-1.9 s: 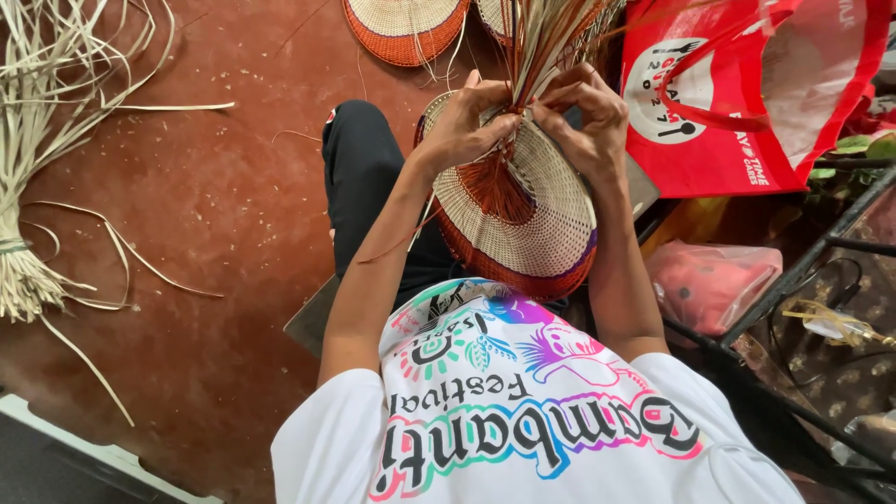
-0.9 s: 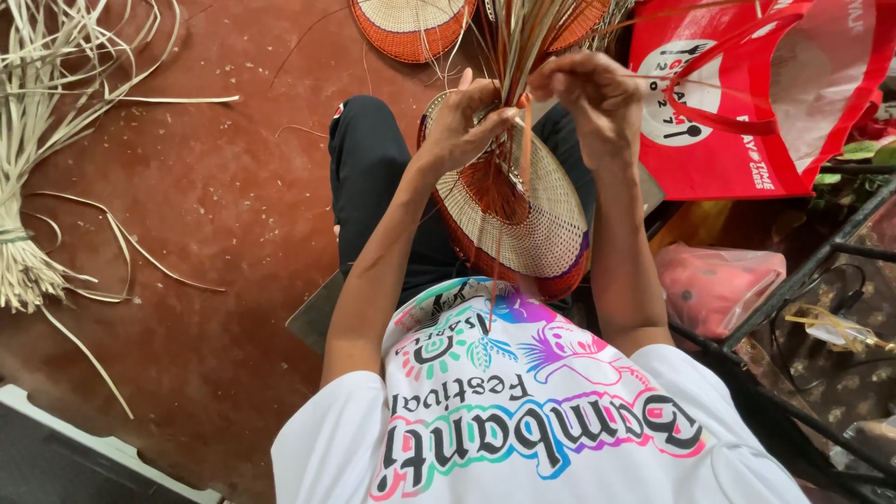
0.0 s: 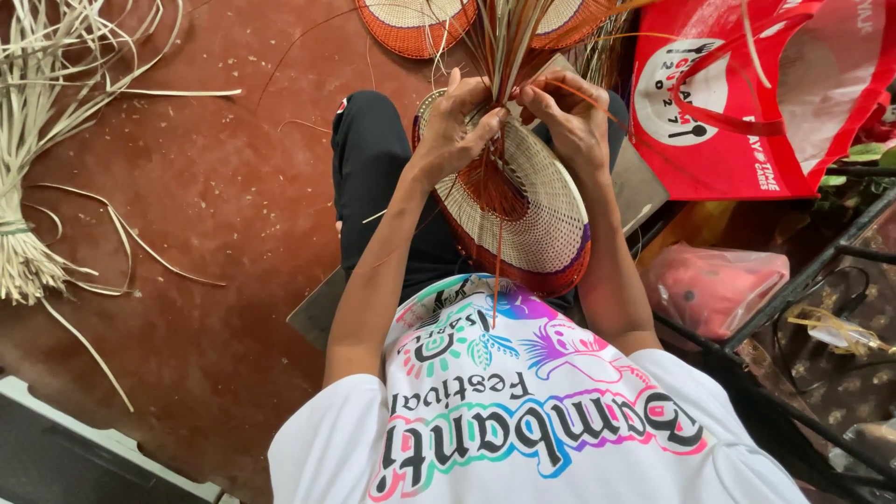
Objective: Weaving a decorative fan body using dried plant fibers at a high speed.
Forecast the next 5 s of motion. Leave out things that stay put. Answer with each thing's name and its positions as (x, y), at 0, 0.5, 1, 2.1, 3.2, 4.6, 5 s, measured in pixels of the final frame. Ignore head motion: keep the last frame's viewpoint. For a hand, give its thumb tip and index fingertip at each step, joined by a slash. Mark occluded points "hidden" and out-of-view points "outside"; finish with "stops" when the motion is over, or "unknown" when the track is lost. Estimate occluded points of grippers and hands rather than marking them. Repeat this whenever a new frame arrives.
woven cream, orange and purple fan body: (504, 189) (504, 191) (506, 192) (466, 184) (479, 198) (485, 199) (490, 197)
left hand: (502, 116)/(510, 97) (504, 113)/(513, 99) (506, 117)/(514, 105) (456, 76)/(483, 53) (485, 82)/(507, 71) (504, 92)/(503, 98) (507, 92)/(513, 96)
right hand: (524, 96)/(527, 90) (537, 123)/(543, 122) (534, 132)/(538, 128) (523, 100)/(523, 83) (534, 36)/(543, 41) (503, 63)/(515, 50) (526, 49)/(537, 46)

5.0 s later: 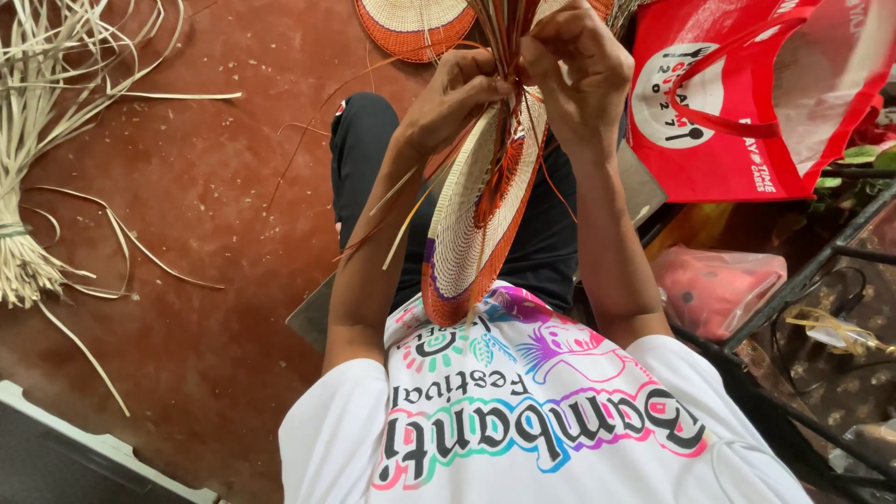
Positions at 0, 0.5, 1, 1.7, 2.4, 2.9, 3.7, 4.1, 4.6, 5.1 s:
left hand: (505, 91)/(511, 95) (506, 100)/(519, 94) (495, 102)/(527, 80) (517, 95)/(529, 88) (514, 94)/(530, 79) (513, 92)/(534, 77) (509, 91)/(530, 80) (511, 89)/(532, 71) (513, 90)/(536, 79) (509, 96)/(528, 94)
right hand: (523, 47)/(534, 44) (563, 37)/(569, 36) (494, 175)/(504, 168) (526, 47)/(539, 46) (536, 65)/(550, 42) (543, 70)/(555, 52) (541, 66)/(548, 41) (548, 58)/(553, 42) (533, 49)/(534, 53) (514, 67)/(529, 70)

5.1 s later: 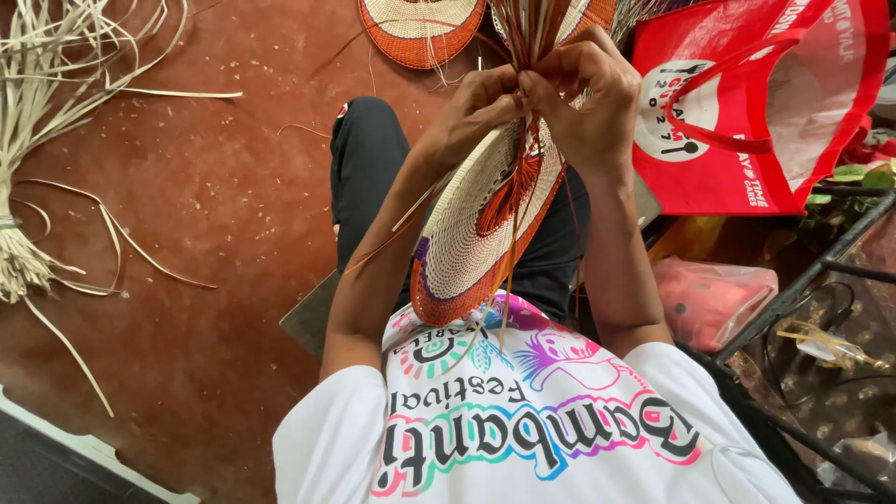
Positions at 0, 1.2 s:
right hand: (527, 75)/(542, 79) (615, 73)/(611, 80)

